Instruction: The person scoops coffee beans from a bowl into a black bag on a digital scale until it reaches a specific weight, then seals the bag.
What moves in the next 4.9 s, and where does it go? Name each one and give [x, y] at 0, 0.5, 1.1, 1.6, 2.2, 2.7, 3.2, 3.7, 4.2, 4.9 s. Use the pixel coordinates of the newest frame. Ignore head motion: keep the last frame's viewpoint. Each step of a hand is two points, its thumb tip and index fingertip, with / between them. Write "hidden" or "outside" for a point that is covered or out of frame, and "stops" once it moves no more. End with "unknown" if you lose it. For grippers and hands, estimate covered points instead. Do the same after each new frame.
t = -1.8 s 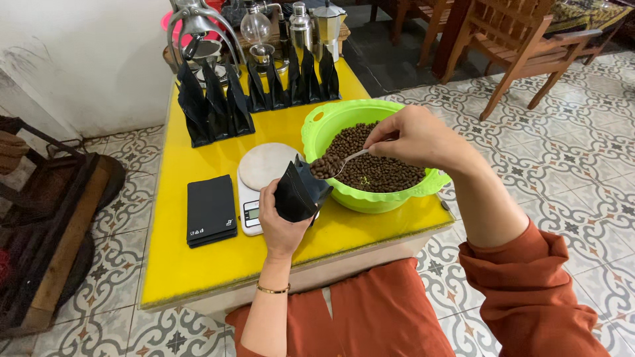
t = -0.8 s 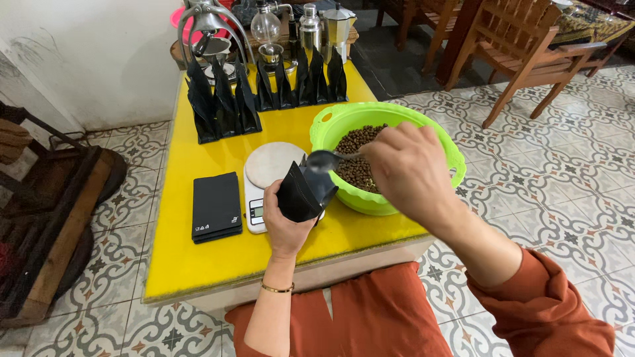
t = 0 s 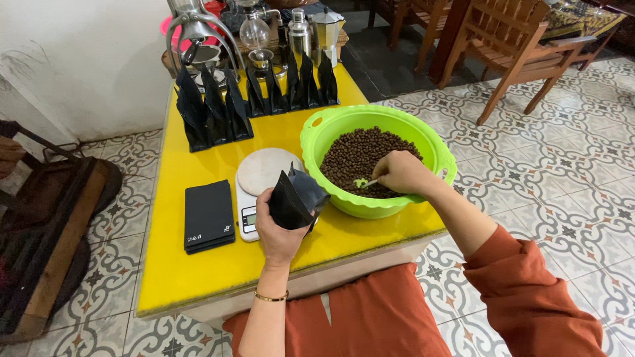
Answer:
metal spoon: [373, 182] [378, 166] [367, 160] [343, 167] [332, 163] [385, 180] [378, 178] [384, 168] [371, 160] [344, 170]
right hand: [378, 178]/[372, 178] [395, 163]/[391, 161] [393, 156]/[385, 151] [359, 161]/[352, 159] [361, 157]/[355, 161] [407, 169]/[401, 177] [393, 175]/[388, 174] [405, 166]/[401, 164] [396, 157]/[390, 154] [361, 166]/[356, 165]

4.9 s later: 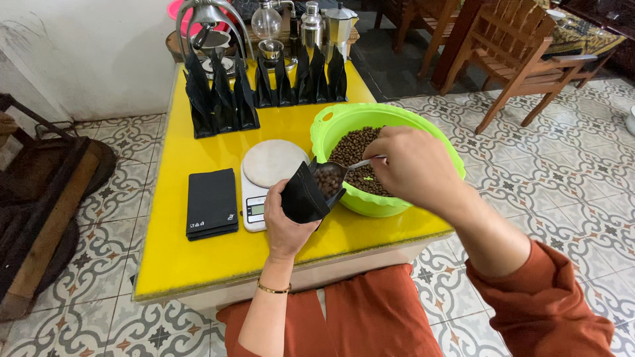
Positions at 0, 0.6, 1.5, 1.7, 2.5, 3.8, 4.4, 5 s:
metal spoon: [356, 165] [371, 140] [377, 172] [385, 164] [388, 156] [345, 164] [383, 187] [385, 167]
right hand: [374, 162]/[368, 161] [398, 142]/[392, 142] [392, 171]/[384, 169] [403, 165]/[396, 160] [417, 156]/[406, 150] [381, 161]/[362, 164] [393, 184]/[382, 184] [406, 167]/[400, 163]

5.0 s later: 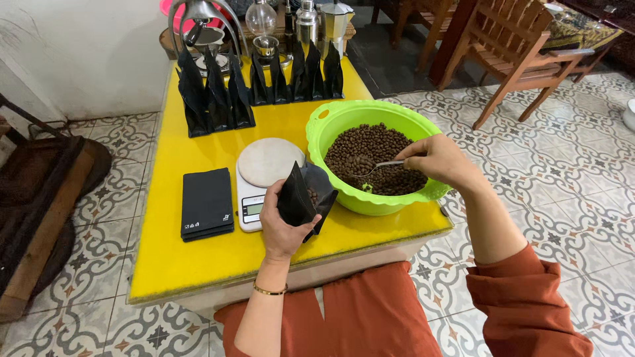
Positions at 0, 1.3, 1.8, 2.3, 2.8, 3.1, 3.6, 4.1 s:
metal spoon: [383, 165] [348, 169] [377, 147] [374, 182] [376, 166] [383, 163] [368, 160] [343, 173]
right hand: [404, 164]/[397, 160] [374, 169]/[364, 168] [408, 143]/[394, 144] [389, 174]/[374, 177] [398, 165]/[387, 161] [407, 162]/[396, 157] [400, 158]/[381, 152] [376, 173]/[358, 173]

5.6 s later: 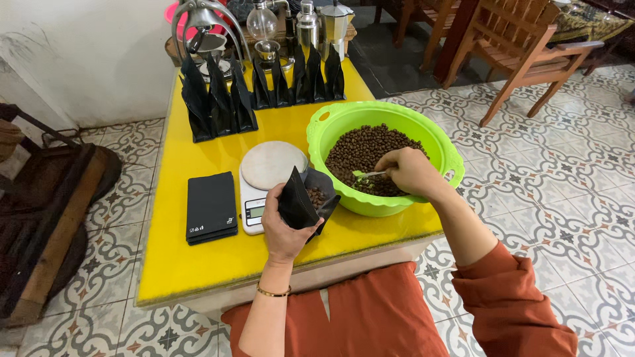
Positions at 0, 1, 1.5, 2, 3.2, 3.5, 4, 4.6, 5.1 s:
black coffee bag: [306, 200] [306, 199] [303, 201] [303, 199] [259, 163] [267, 163] [262, 145] [263, 144] [270, 146]
metal spoon: [372, 175] [375, 157] [343, 173] [396, 186] [391, 170] stops
left hand: [323, 216]/[285, 185] [325, 214]/[286, 185] [323, 215]/[285, 186] [320, 212]/[282, 185] [291, 199]/[243, 152] [287, 199]/[259, 149] [270, 172]/[246, 160] [276, 170]/[262, 170] [269, 180]/[260, 180]
right hand: [387, 170]/[376, 169] [411, 153]/[394, 148] [371, 177]/[357, 176] [421, 185]/[414, 193] [291, 194]/[293, 190] [288, 192]/[291, 187] [282, 173]/[286, 172] stops

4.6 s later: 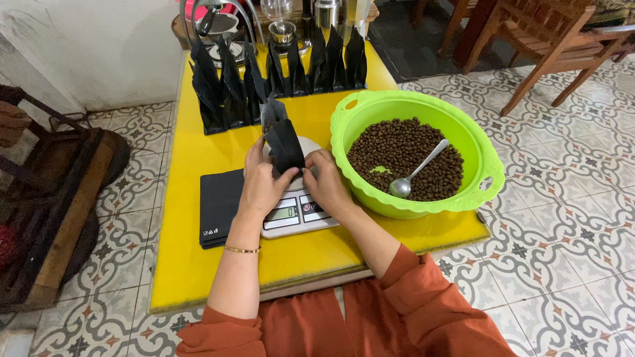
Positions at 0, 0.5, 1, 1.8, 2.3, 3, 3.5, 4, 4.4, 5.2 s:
metal spoon: [419, 170] [419, 170] [419, 170] [419, 170] [415, 173] [407, 165] [415, 138] [395, 148] [410, 146] [322, 93]
left hand: [296, 168]/[281, 167] [287, 177]/[278, 177] [287, 176]/[277, 176] [265, 161]/[269, 165] [254, 155]/[262, 165] [253, 153]/[260, 169] [254, 151]/[263, 169] [254, 152]/[263, 170] [255, 152]/[264, 170] [259, 154]/[257, 172]
right hand: [304, 170]/[308, 170] [302, 172]/[309, 173] [302, 170]/[307, 170] [316, 171]/[306, 157] [422, 174]/[417, 166] [418, 161]/[420, 165] [438, 137]/[437, 139] [409, 147]/[404, 144] [424, 145]/[421, 143] [337, 87]/[334, 91]

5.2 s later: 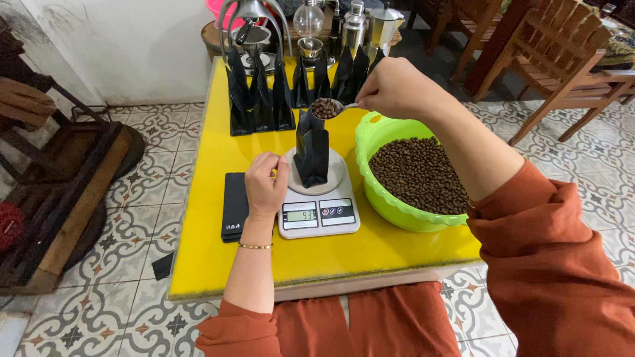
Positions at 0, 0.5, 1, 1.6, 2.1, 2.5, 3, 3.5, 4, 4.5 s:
metal spoon: [346, 106] [335, 105] [370, 114] [414, 185] [402, 179] [413, 175] [422, 168] [391, 136] [345, 109] [342, 108]
right hand: [363, 102]/[359, 105] [368, 101]/[365, 115] [390, 114]/[383, 118] [434, 191]/[420, 183] [422, 180]/[408, 178] [434, 179]/[426, 175] [446, 172]/[434, 167] [420, 138]/[409, 138] [368, 110]/[358, 103] [367, 110]/[354, 104]

